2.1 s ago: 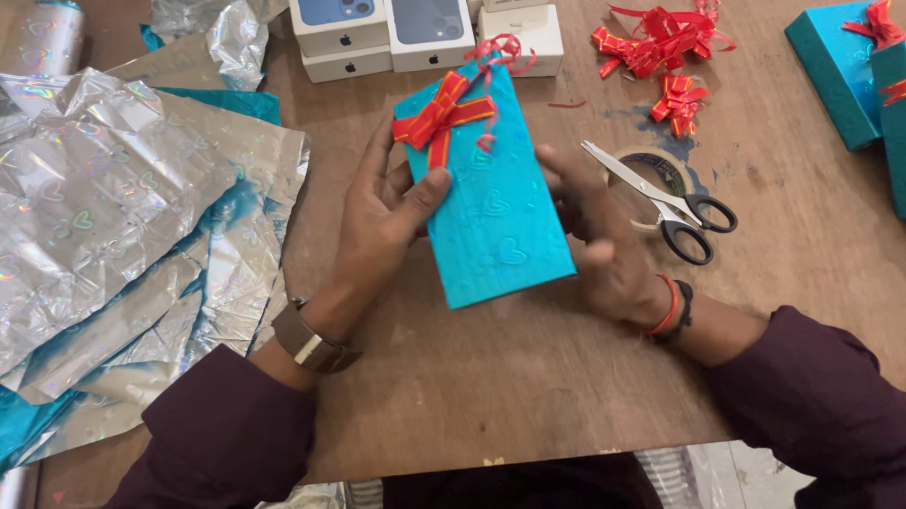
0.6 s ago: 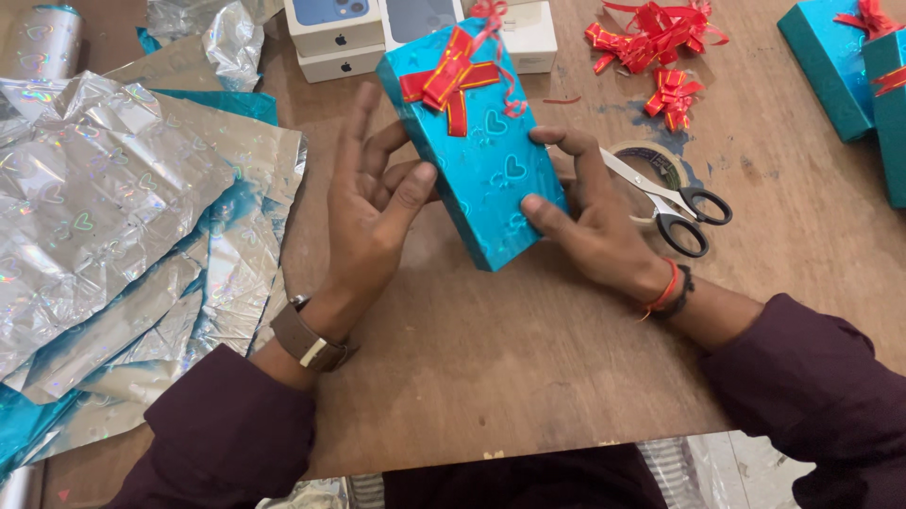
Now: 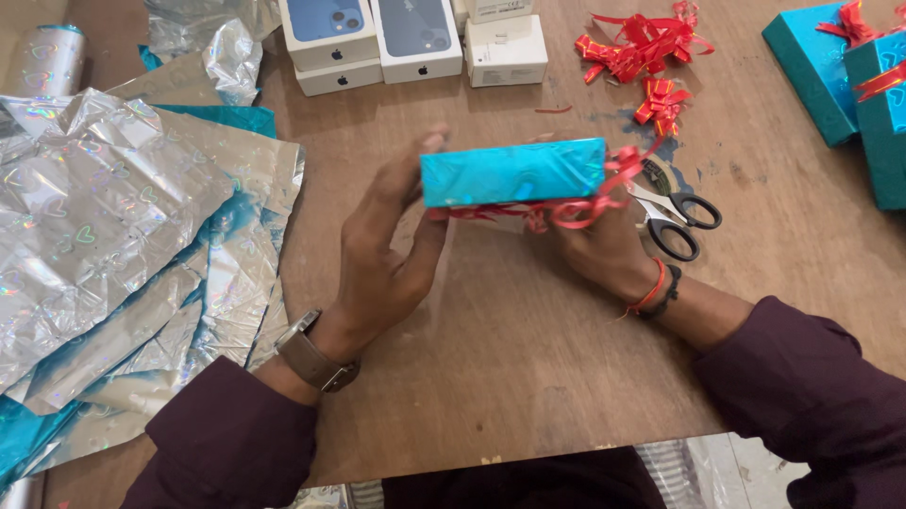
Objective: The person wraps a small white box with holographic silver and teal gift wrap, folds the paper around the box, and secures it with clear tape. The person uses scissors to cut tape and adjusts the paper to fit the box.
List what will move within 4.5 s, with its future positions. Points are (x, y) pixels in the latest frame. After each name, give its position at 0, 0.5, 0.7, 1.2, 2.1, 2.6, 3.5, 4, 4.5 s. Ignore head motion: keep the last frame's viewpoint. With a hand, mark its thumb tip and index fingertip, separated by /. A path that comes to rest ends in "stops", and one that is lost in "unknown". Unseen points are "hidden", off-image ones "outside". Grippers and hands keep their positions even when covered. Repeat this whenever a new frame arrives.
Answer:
teal wrapped gift box with red bow: (512, 177) (488, 166) (484, 169) (456, 189) (486, 156) (450, 173) (587, 68) (796, 59) (765, 57)
left hand: (442, 209)/(426, 144) (454, 219)/(368, 114) (430, 199)/(372, 115) (423, 192)/(366, 124) (402, 167)/(391, 131) (388, 162)/(385, 146) (389, 168)/(374, 117) (422, 164)/(423, 134) (429, 165)/(435, 142)
right hand: (543, 201)/(539, 179) (523, 208)/(544, 165) (530, 221)/(537, 182) (503, 272)/(490, 192) (520, 217)/(495, 205) (490, 239)/(468, 229) (583, 181)/(617, 81) (751, 127)/(799, 76) (735, 111)/(778, 78)

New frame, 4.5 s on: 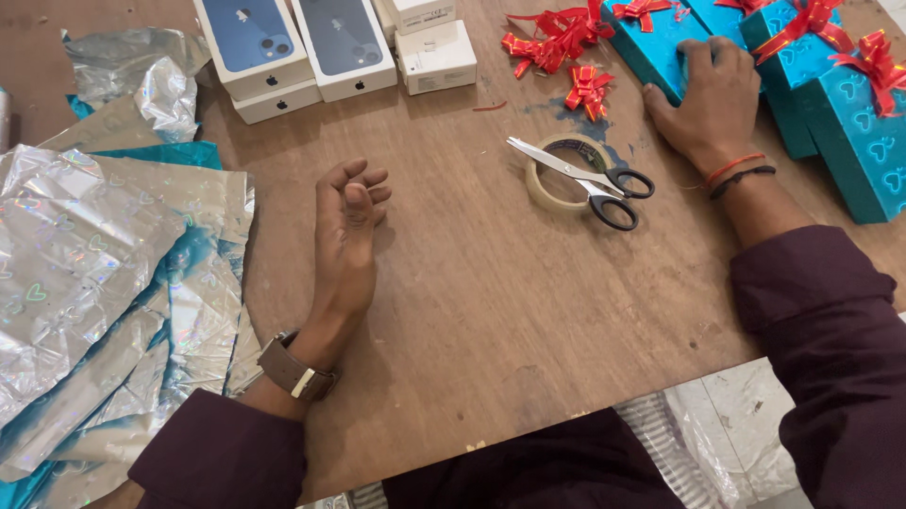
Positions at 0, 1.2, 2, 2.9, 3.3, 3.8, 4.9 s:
teal wrapped gift box with red bow: (662, 45) (423, 242) stops
square silver holographic wrap sheet: hidden hidden hidden (160, 292) (228, 255) (361, 203) (406, 218)
curled teal and silver wrap sheet: hidden hidden hidden hidden hidden (73, 356) (237, 367)
large crumpled silver wrap sheet: (71, 276) (71, 276) outside outside outside outside outside
left hand: (354, 192)/(365, 166) (204, 329)/(144, 283) (100, 329)/(80, 295) (31, 359)/(18, 364) (42, 355)/(35, 364) (110, 370)/(48, 360) (365, 277)/(314, 224)
right hand: (654, 95)/(687, 61) (365, 318)/(341, 279) (168, 308)/(161, 281) (221, 275)/(210, 197) (262, 197)/(274, 131) (438, 156)/(431, 102) (389, 238)/(353, 224)

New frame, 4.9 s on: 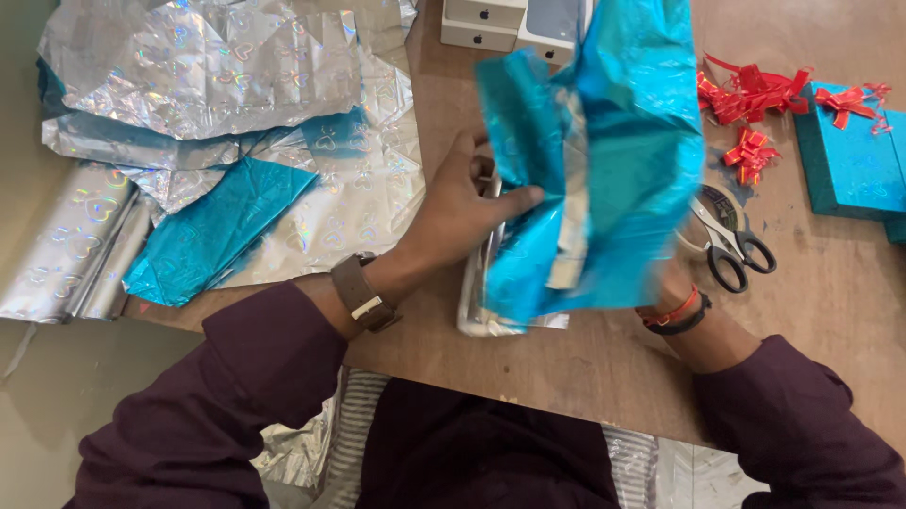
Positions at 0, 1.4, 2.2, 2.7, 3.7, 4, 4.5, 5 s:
square silver holographic wrap sheet: (609, 163) (534, 181) (601, 128) (608, 157) (538, 196) (549, 196) (543, 219) (554, 223)
crinkled silver wrap sheet: hidden hidden hidden (408, 192) (250, 104) (254, 110) (228, 97) (274, 106)
curled teal and silver wrap sheet: (524, 184) (216, 126) (216, 126) (216, 126) (216, 126) (216, 126) (111, 176) (173, 178)
teal wrap scrap: (215, 229) (215, 229) (215, 229) (215, 229) (215, 229) (215, 229) (158, 208) (160, 269)
left hand: (533, 198)/(506, 136) (409, 169)/(411, 159) (533, 178)/(520, 149) (394, 123)/(393, 67) (382, 174)/(368, 116) (439, 216)/(439, 154) (343, 224)/(342, 177) (408, 212)/(401, 162)
right hand: (605, 167)/(562, 146) (654, 159)/(654, 129) (606, 178)/(604, 163) (653, 163)/(648, 146) (642, 157)/(638, 139) (658, 151)/(656, 138) (642, 223)/(652, 176) (646, 229)/(657, 192)

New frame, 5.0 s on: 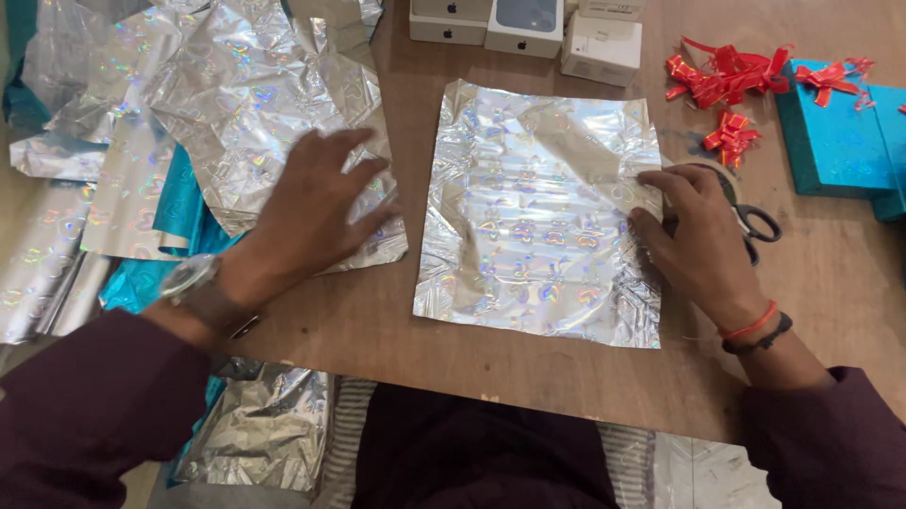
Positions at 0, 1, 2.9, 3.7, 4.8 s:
square silver holographic wrap sheet: (541, 215) (430, 270) stops
rectangular silver holographic wrap sheet: hidden hidden (233, 254) (233, 254) (285, 146)
crinkled silver wrap sheet: (248, 113) (275, 116) (161, 96) (177, 97) (81, 104)
curled teal and silver wrap sheet: (149, 191) (145, 140) hidden (124, 240) (10, 236)
teal wrap scrap: (142, 283) (207, 239) (205, 305) stops
large crumpled silver wrap sheet: (85, 64) (85, 64) (65, 80) outside hidden
left hand: (391, 212)/(381, 162) (224, 240)/(172, 173) outside (187, 244)/(63, 194) (202, 167)/(172, 132)
right hand: (633, 215)/(642, 177) (349, 191)/(351, 177) (407, 9)/(407, 16) (251, 176)/(191, 93) (407, 33)/outside

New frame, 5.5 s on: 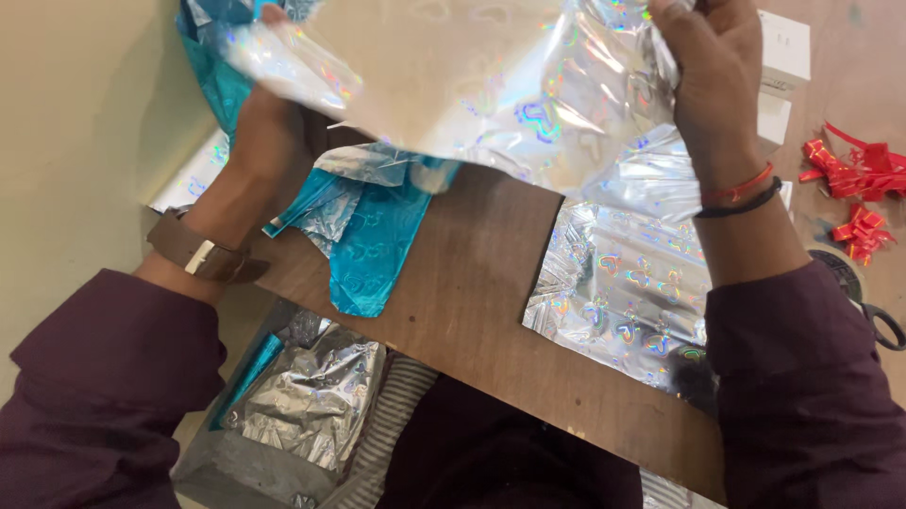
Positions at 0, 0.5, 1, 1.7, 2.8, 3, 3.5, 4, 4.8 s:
rectangular silver holographic wrap sheet: (467, 78) (605, 91) (667, 89) (561, 131) (456, 118) (551, 103) (723, 121) (737, 280) (758, 282)
large teal heart-patterned wrap sheet: hidden (522, 186) (470, 89) (305, 100) (271, 68) (326, 88) (401, 129) stops
crinkled silver wrap sheet: (309, 79) (337, 85) (337, 85) hidden hidden hidden hidden hidden hidden
curled teal and silver wrap sheet: (266, 206) (301, 228) stops
left hand: (329, 72)/(367, 76) (490, 245)/(493, 155) (418, 118)/(431, 86) (268, 157)/(274, 132) (364, 138)/(313, 91) (356, 140)/(311, 107) (465, 133)/(460, 95) (590, 332)/(591, 263) (651, 325)/(671, 256)
right hand: outside outside (669, 45)/(669, 20) (668, 69)/(661, 16) (561, 86)/(574, 10) (664, 46)/outside (812, 107)/(819, 51) (816, 291)/(838, 228) (795, 311)/(808, 252)

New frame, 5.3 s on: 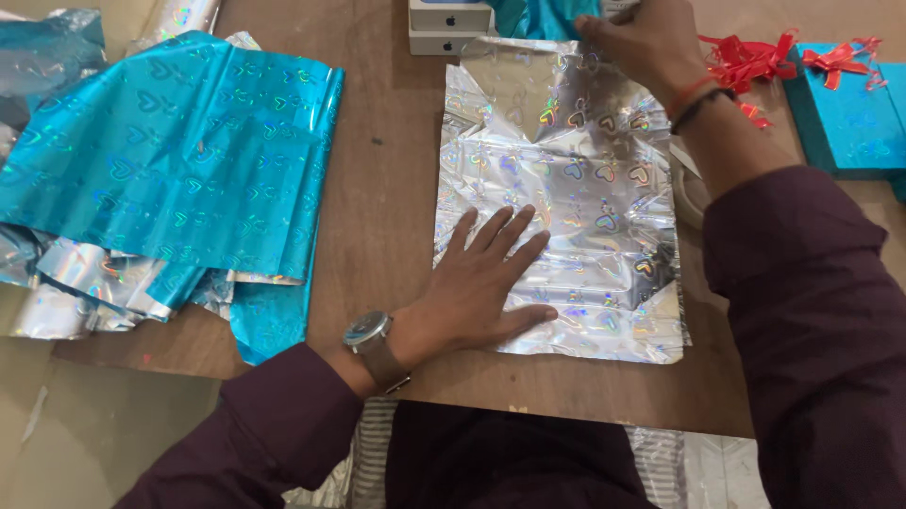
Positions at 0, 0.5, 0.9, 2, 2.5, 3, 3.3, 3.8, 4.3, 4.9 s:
rectangular silver holographic wrap sheet: (563, 205) (611, 268) stops
small silver and teal wrap piece: (545, 18) (557, 94) (574, 196) (505, 173) (533, 167) (514, 216) (512, 222) (544, 179) (533, 167) (545, 176)
left hand: (551, 318)/(543, 234) (540, 306)/(525, 223) (513, 296)/(500, 203) (525, 298)/(531, 286) (521, 304)/(533, 280) (532, 311)/(533, 294) (535, 316)/(538, 297) (529, 321)/(536, 293) (487, 248)/(498, 226) (491, 285)/(487, 279)

